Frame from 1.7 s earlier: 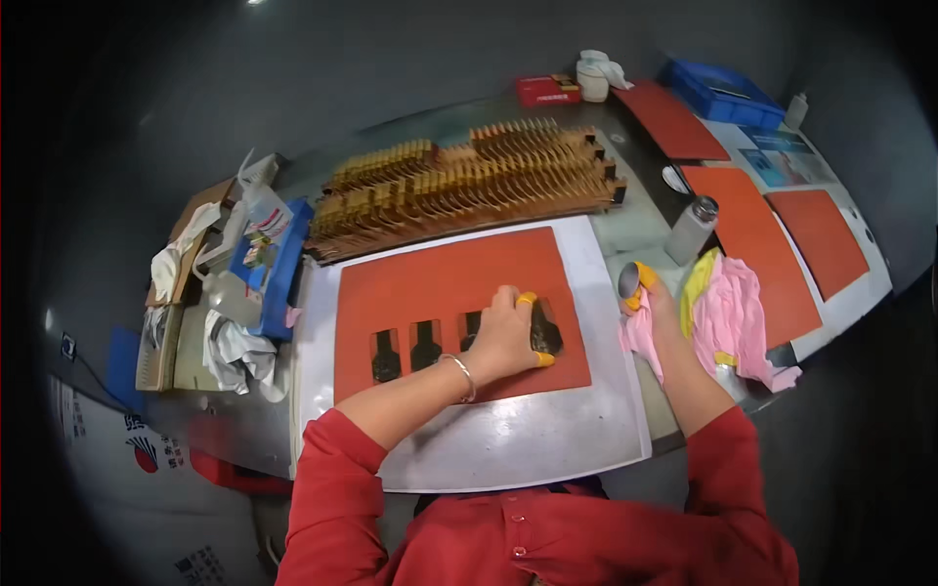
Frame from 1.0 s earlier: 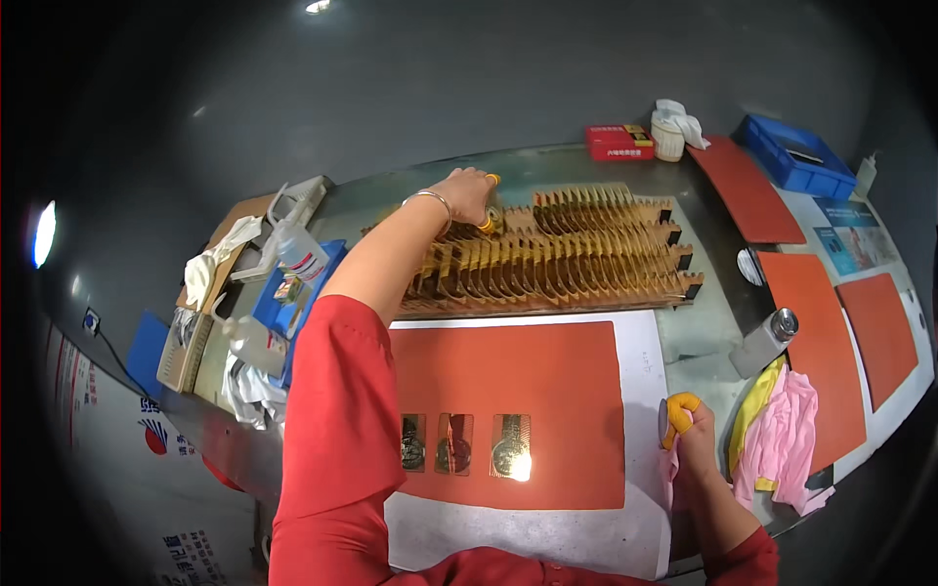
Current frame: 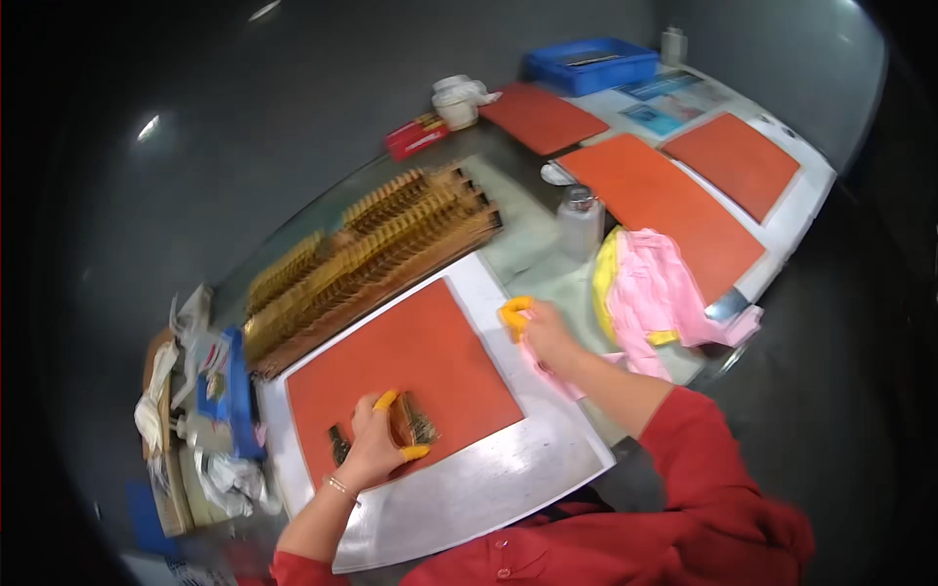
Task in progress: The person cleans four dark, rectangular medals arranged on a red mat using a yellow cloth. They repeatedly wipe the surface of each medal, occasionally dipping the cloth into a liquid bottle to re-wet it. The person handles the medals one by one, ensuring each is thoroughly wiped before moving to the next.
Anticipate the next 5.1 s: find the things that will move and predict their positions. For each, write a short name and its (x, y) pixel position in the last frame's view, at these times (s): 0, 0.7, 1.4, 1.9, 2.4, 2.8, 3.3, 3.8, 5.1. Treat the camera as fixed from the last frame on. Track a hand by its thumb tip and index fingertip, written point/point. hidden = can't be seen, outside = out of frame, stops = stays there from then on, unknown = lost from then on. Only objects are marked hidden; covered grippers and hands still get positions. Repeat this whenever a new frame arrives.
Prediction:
dark rectangular medal plate: (415, 422) (403, 420) (338, 237) (341, 237) hidden hidden hidden hidden hidden
dark rectangular medal plate: (339, 444) (339, 444) (339, 444) (339, 444) (339, 444) (341, 455) (311, 232) hidden hidden
pink wiping cloth with gray pad: (536, 359) (554, 362) (557, 368) (548, 360) (558, 351) (571, 343) (556, 367) stops
left hand: (426, 453)/(393, 394) (426, 446)/(389, 379) (331, 248)/(333, 219) (332, 247)/(337, 217) (347, 459)/(317, 391) (369, 473)/(331, 422) (323, 247)/(305, 207) (323, 240)/(312, 204) (371, 451)/(331, 394)
right hand: (505, 315)/(505, 321) (517, 316)/(514, 318) (520, 322)/(520, 324) (517, 318)/(517, 322) (530, 304)/(524, 305) (541, 294)/(538, 295) (521, 320)/(521, 321) (520, 326)/(519, 326) (512, 323)/(513, 325)

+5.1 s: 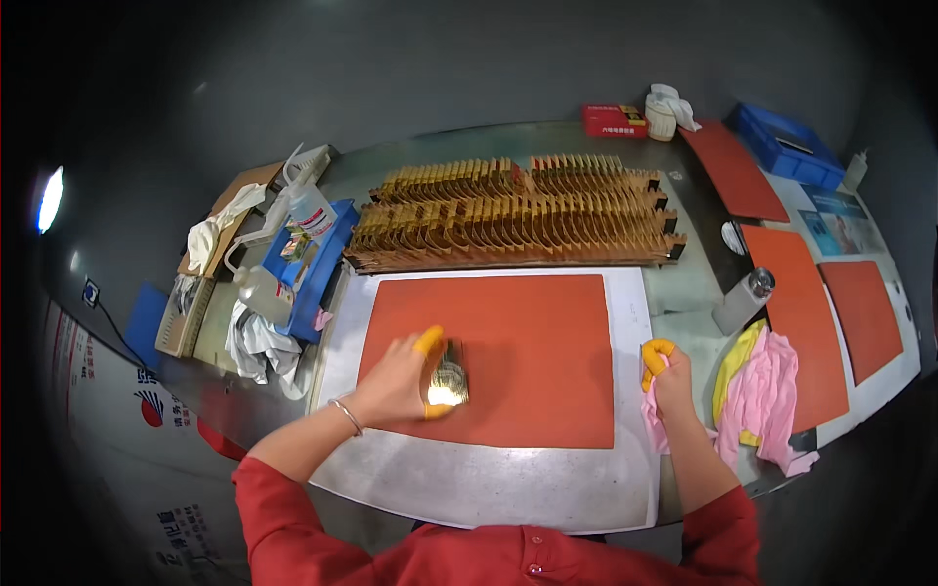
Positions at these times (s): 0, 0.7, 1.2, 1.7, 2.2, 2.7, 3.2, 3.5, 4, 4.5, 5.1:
dark rectangular medal plate: (447, 377) (529, 169) hidden hidden hidden hidden hidden hidden hidden hidden hidden
dark rectangular medal plate: hidden hidden hidden hidden hidden (541, 145) (547, 333) (591, 384) (583, 380) stops
dark rectangular medal plate: hidden hidden hidden hidden hidden hidden hidden (579, 383) (532, 382) stops
dark rectangular medal plate: hidden hidden hidden hidden hidden hidden hidden hidden (466, 383) (426, 384) (426, 384)
left hand: (443, 399)/(435, 325) (510, 182)/(524, 150) (543, 199)/(541, 149) (554, 196)/(558, 147) (569, 195)/(564, 149) (547, 163)/(536, 124) (544, 359)/(557, 278) (558, 405)/(583, 336) (446, 425)/(477, 348) (519, 157)/(507, 161) (397, 257)/(386, 260)

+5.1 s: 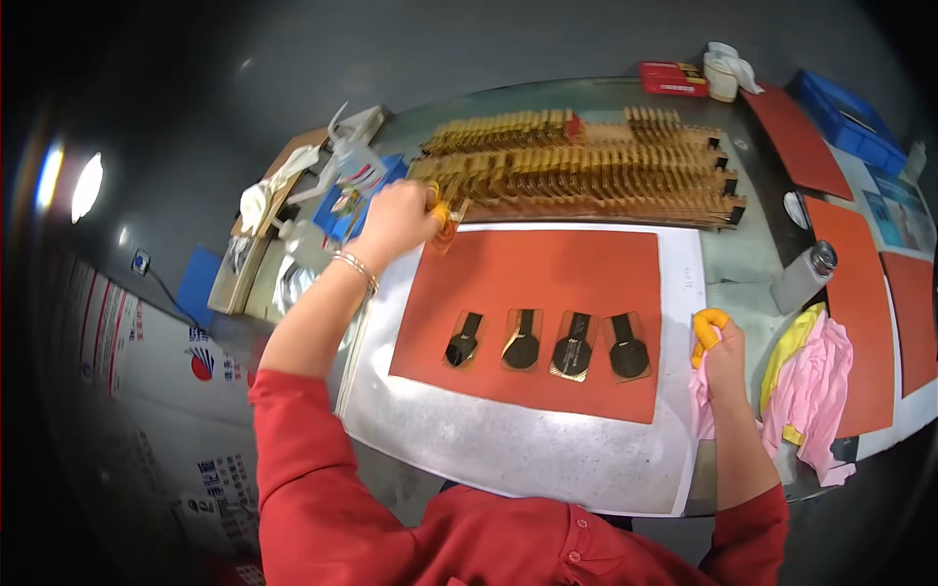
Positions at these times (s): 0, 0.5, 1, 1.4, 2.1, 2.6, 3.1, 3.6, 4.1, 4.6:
dark rectangular medal plate: (447, 224) (434, 317) (431, 337) stops
pink wiping cloth with gray pad: (701, 390) (688, 394) (570, 443) (528, 425) (368, 249) (351, 229) (347, 226) (442, 279) (513, 359) (506, 368)
translucent squeeze bottle: (303, 242) (303, 242) (303, 242) (303, 242) (303, 242) (329, 248) (329, 246) (307, 265) stops
left hand: (441, 212)/(431, 215) (486, 344)/(477, 329) (547, 452)/(541, 404) (521, 420)/(515, 373) (324, 267)/(295, 258) (341, 252)/(321, 244) (339, 250)/(323, 244) (426, 356)/(413, 298) (408, 325)/(401, 294) (402, 317)/(399, 296)
right hand: (694, 320)/(692, 322) (702, 328)/(691, 335) (589, 376)/(577, 376) (509, 383)/(505, 373) (336, 198)/(331, 205) (323, 181)/(312, 185) (318, 180)/(307, 187) (402, 223)/(402, 233) (443, 345)/(452, 336) (448, 350)/(457, 345)

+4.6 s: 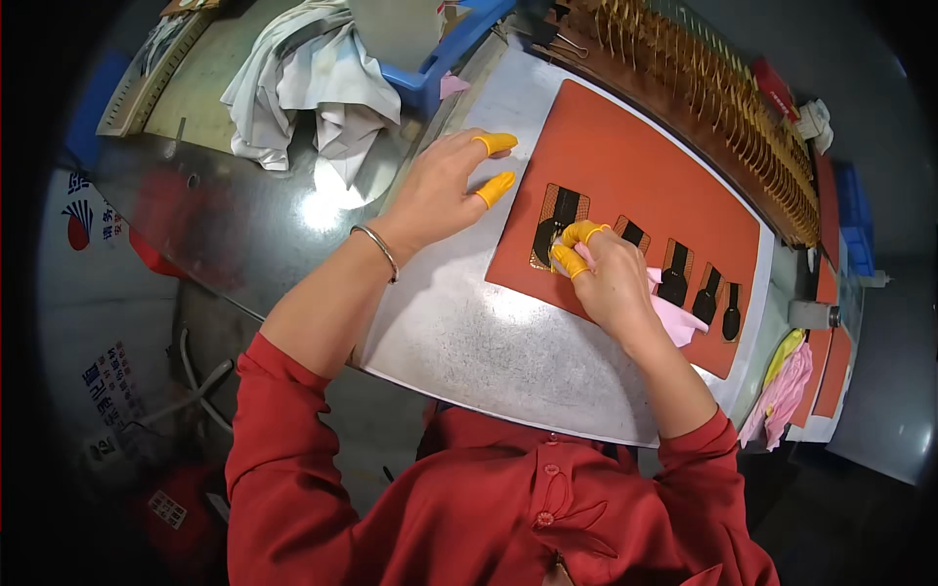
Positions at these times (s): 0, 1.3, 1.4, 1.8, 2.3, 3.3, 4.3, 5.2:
pink wiping cloth with gray pad: (667, 311) (658, 302) (653, 267) (665, 279) (669, 270) (669, 283) (668, 260) (665, 274)
left hand: (503, 178)/(509, 144) (495, 163)/(497, 138) (494, 159)/(497, 136) (486, 155)/(484, 136) stops
right hand: (560, 251)/(569, 246) (560, 247)/(563, 238) (565, 228)/(569, 221) (564, 228)/(563, 218) (572, 225)/(571, 217) (561, 247)/(562, 237) (563, 217)/(569, 209) (568, 234)/(569, 224)

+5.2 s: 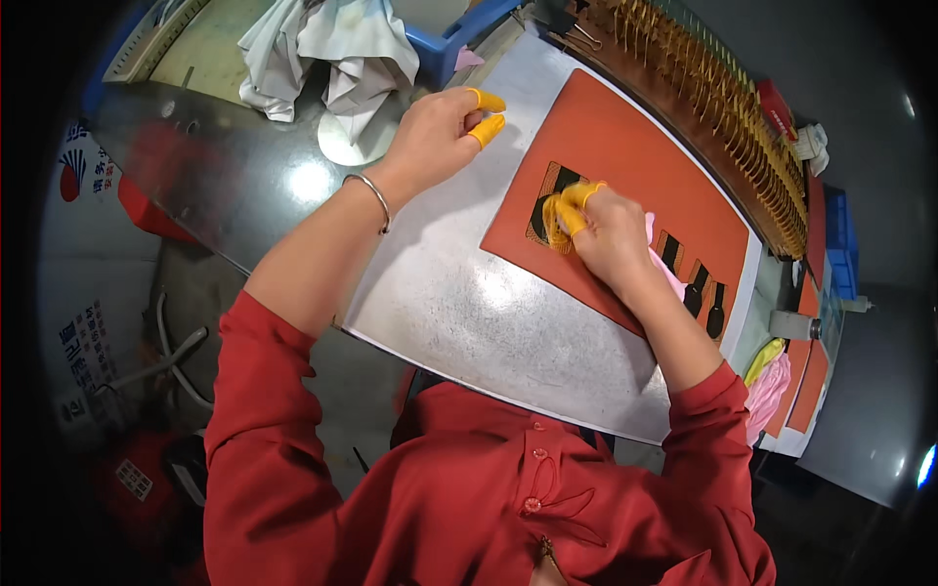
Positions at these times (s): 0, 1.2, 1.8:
pink wiping cloth with gray pad: (658, 264) (663, 285) (668, 266)
right hand: (567, 215)/(568, 206) (565, 235)/(570, 225) (575, 210)/(576, 202)

